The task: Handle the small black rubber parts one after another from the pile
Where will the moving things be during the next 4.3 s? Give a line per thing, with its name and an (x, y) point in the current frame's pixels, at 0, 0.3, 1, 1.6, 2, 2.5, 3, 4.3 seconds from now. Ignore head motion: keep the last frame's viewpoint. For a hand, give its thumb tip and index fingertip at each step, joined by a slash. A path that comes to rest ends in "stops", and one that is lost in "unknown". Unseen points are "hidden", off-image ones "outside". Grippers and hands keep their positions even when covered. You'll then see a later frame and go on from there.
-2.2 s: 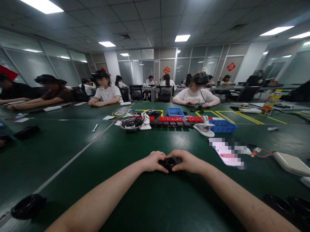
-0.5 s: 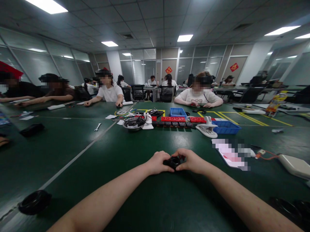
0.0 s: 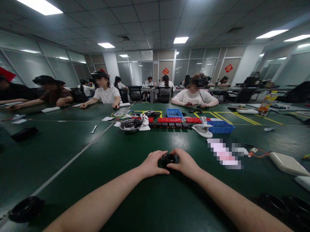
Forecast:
black rubber ring: (169, 160) (168, 160) (170, 159) (170, 167) (170, 159) stops
left hand: (170, 174)/(169, 152) (171, 172)/(166, 155) (171, 168)/(165, 162) (168, 179)/(171, 167) (168, 168)/(169, 155) (174, 172)/(168, 157) (171, 171)/(168, 160) (169, 172)/(167, 151)
right hand: (169, 166)/(171, 157) (169, 162)/(172, 152) (168, 165)/(171, 157) (174, 176)/(166, 163) (169, 166)/(170, 156) (170, 165)/(169, 156) (170, 166)/(168, 156) (170, 167)/(169, 151)

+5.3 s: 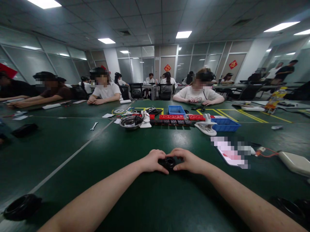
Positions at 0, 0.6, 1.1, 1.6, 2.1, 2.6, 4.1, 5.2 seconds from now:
left hand: (169, 175)/(169, 164) (169, 171)/(170, 148) (174, 171)/(167, 159) (172, 172)/(169, 162) (170, 174)/(171, 161) (173, 172)/(169, 153) (170, 169)/(171, 157) (171, 170)/(167, 160)
right hand: (174, 170)/(167, 158) (173, 166)/(171, 151) (170, 165)/(172, 156) (173, 169)/(169, 157) (175, 171)/(167, 158) (172, 166)/(173, 149) (175, 165)/(169, 153) (170, 165)/(170, 155)

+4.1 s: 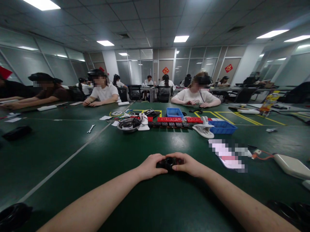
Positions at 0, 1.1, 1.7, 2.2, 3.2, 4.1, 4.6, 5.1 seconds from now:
black rubber ring: (169, 163) (168, 162) (169, 169) (168, 167) (162, 159) (72, 204) (46, 209) hidden
left hand: (168, 174)/(169, 161) (170, 174)/(166, 164) (165, 179)/(169, 169) (170, 181)/(168, 164) (167, 167)/(165, 154) (76, 210)/(79, 190) unknown
right hand: (173, 169)/(167, 156) (168, 169)/(168, 159) (175, 176)/(165, 163) (169, 177)/(166, 161) (170, 168)/(171, 148) (173, 157)/(174, 147) (173, 157)/(174, 148) (176, 154)/(175, 148)

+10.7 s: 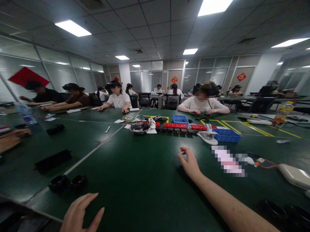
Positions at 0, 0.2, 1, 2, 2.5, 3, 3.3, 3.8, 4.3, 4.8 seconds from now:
black rubber ring: (272, 211) (272, 211) (272, 211) (272, 211) (239, 192) (171, 153) (164, 152) (165, 149) (165, 150) (164, 156)
left hand: (101, 210)/(97, 194) (126, 210)/(129, 188) (180, 207)/(180, 188) (223, 224)/(212, 182) outside/(191, 199) (164, 164)/(162, 152) (164, 169)/(159, 151) (168, 166)/(163, 153) (166, 161)/(163, 157) (164, 170)/(166, 164)
right hand: (180, 154)/(180, 149) (180, 150)/(180, 144) outside outside/(294, 225) (231, 190)/(239, 189) (172, 158)/(175, 154) (164, 164)/(167, 153) (165, 159)/(169, 149) (166, 159)/(167, 153) (169, 166)/(163, 157)

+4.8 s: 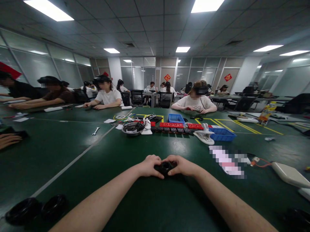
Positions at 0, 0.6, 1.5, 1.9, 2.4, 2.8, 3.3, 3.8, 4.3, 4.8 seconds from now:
black rubber ring: (166, 168) (165, 160) (164, 161) (163, 162) (165, 171) (168, 172) (171, 169) (172, 169) (172, 170) (172, 177)
left hand: (164, 179)/(164, 171) (164, 172)/(163, 151) (162, 169)/(159, 164) (165, 170)/(160, 164) (165, 182)/(168, 170) (166, 176)/(166, 165) (170, 172)/(167, 166) (170, 171)/(165, 166) (172, 171)/(167, 166) (173, 181)/(171, 170)
right hand: (170, 175)/(162, 164) (164, 166)/(164, 158) (161, 166)/(164, 159) (163, 167)/(164, 158) (170, 178)/(164, 165) (170, 174)/(167, 162) (169, 168)/(171, 161) (170, 167)/(172, 161) (170, 168)/(172, 162) (175, 176)/(169, 165)

